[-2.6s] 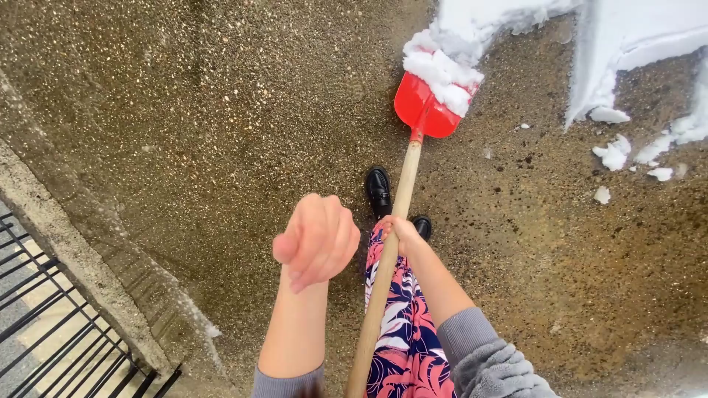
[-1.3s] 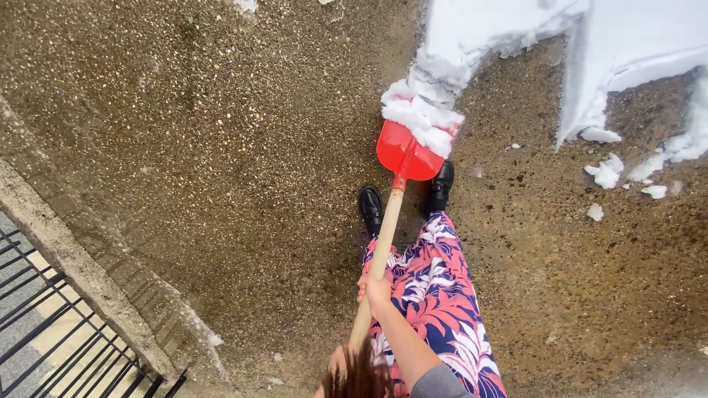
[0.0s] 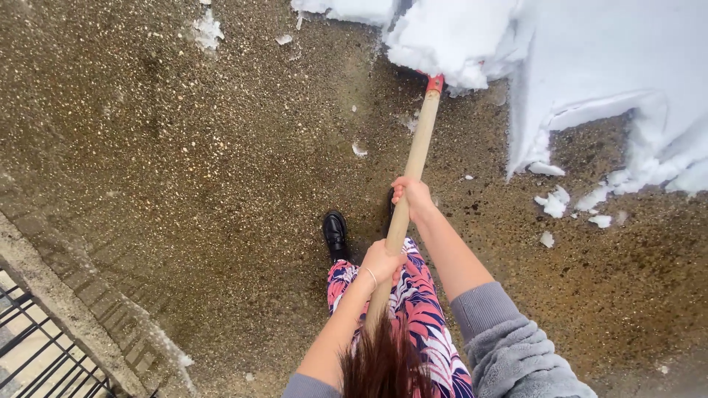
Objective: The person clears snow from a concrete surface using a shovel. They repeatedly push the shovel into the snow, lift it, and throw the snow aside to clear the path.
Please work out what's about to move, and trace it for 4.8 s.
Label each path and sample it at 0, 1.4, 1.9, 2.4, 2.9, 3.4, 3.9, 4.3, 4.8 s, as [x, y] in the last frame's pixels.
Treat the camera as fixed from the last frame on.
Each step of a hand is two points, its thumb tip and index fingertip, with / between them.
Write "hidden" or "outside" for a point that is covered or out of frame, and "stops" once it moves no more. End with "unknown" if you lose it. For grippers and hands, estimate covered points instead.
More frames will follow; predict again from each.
red shovel with wooden handle: [418, 155] outside outside outside outside outside outside outside outside
left hand: [404, 262]/[401, 259] outside outside outside outside outside outside outside outside
right hand: [392, 187]/[402, 182] outside outside outside outside outside outside outside outside

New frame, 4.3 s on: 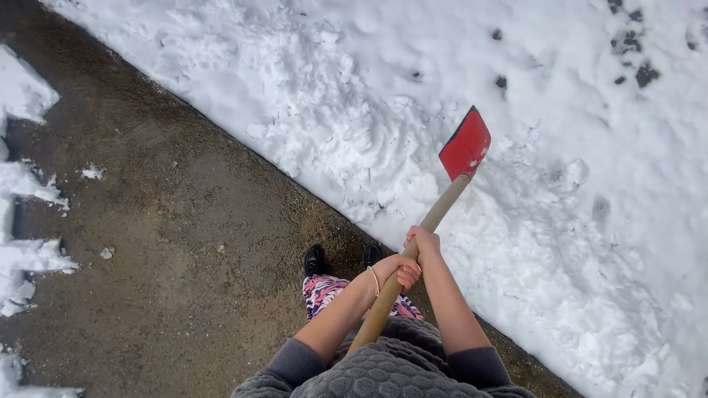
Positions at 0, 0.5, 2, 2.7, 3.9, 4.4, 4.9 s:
red shovel with wooden handle: [445, 203] [315, 264] outside outside outside outside outside
left hand: [420, 271]/[408, 266] [339, 312]/[338, 315] outside outside outside outside outside
right hand: [408, 237]/[412, 237] [317, 290]/[328, 294] outside outside outside outside outside

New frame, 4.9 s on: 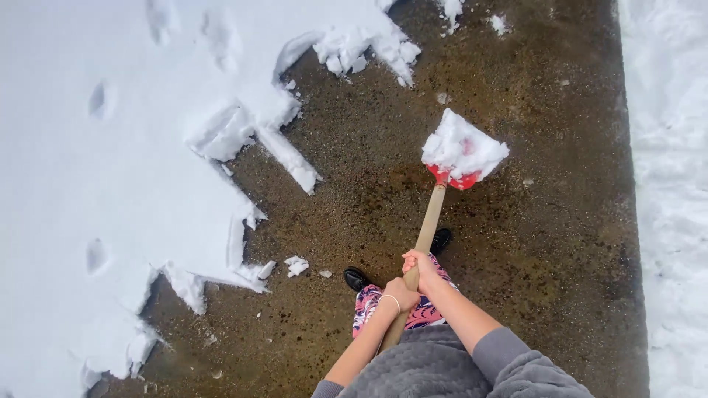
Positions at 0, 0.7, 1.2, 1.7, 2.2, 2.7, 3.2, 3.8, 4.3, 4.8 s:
red shovel with wooden handle: [431, 216] [606, 134] outside outside outside outside outside [563, 125] [498, 143] [443, 71]
left hand: [418, 302]/[408, 294] [548, 191]/[534, 190] [637, 109]/[629, 108] outside outside outside outside [636, 186]/[627, 187] [578, 196]/[573, 196] [507, 104]/[499, 113]
right hand: [401, 255]/[413, 256] [548, 148]/[558, 156] [650, 80]/[661, 90] outside outside outside outside [593, 175]/[600, 170] [537, 185]/[541, 182] [472, 107]/[473, 107]

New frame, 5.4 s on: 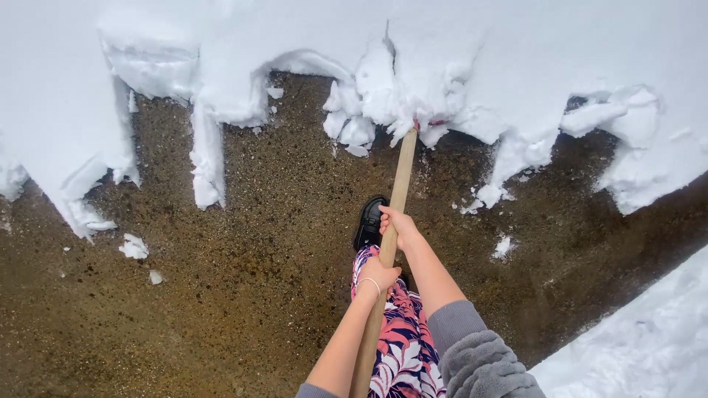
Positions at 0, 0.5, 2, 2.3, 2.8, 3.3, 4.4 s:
red shovel with wooden handle: [402, 182] [424, 174] outside outside outside outside [463, 371]
left hand: [399, 274]/[393, 274] [377, 303]/[369, 293] outside outside outside outside outside
right hand: [378, 210]/[384, 213] [378, 227]/[390, 238] outside outside outside outside outside

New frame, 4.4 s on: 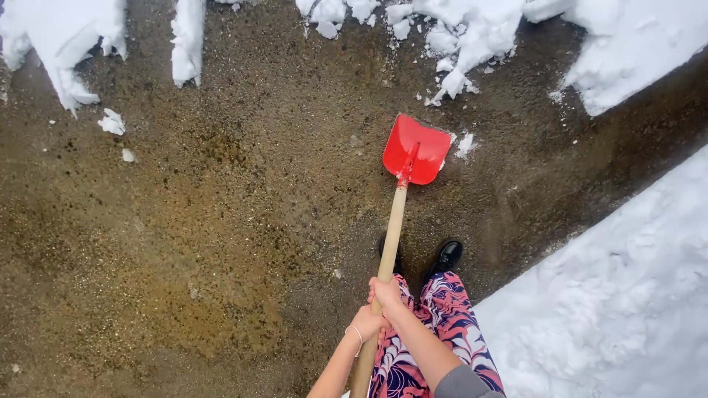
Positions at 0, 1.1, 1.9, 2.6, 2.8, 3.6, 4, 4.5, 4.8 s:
red shovel with wooden handle: [396, 217] [464, 64] outside outside outside outside outside outside [685, 330]
left hand: [385, 330]/[383, 328] [467, 151]/[462, 145] [478, 58]/[465, 52] [584, 118]/[555, 118] [618, 176]/[607, 158] outside outside outside [631, 397]/[626, 396]
right hand: [370, 283]/[375, 281] [449, 111]/[452, 116] [458, 25]/[472, 30] [609, 73]/[617, 92] [647, 142]/[648, 163] outside outside outside [605, 314]/[621, 335]

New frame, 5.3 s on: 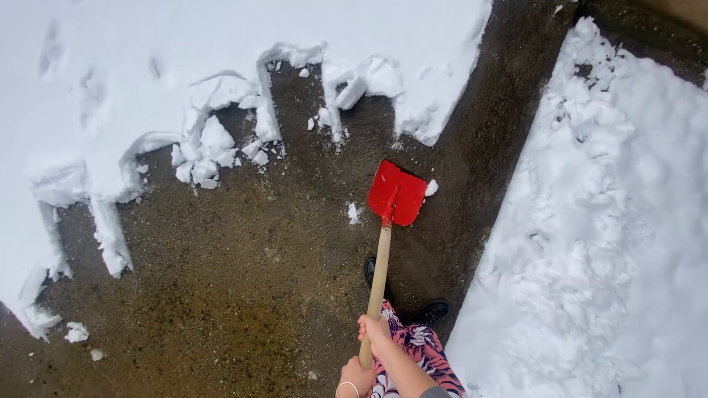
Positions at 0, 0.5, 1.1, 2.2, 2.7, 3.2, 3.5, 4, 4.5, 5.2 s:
red shovel with wooden handle: [383, 252] [382, 228] [414, 151] [429, 98] [546, 123] [672, 205] [674, 203] [529, 139] [382, 189] [341, 179]
left hand: [368, 372]/[366, 370] [379, 329]/[374, 329] [419, 242]/[416, 245] [398, 191]/[392, 199] [458, 203]/[453, 198] [574, 256]/[565, 246] [576, 257]/[566, 251] [512, 243]/[499, 238] [405, 298]/[397, 309] [368, 265]/[366, 274]
right hand: [358, 321]/[365, 322] [366, 268]/[371, 282] [405, 182]/[407, 198] [396, 141]/[405, 142] [496, 149]/[505, 155] [634, 220]/[626, 228] [630, 214]/[628, 228] [488, 186]/[504, 193] [377, 252]/[380, 250] [344, 231]/[349, 228]

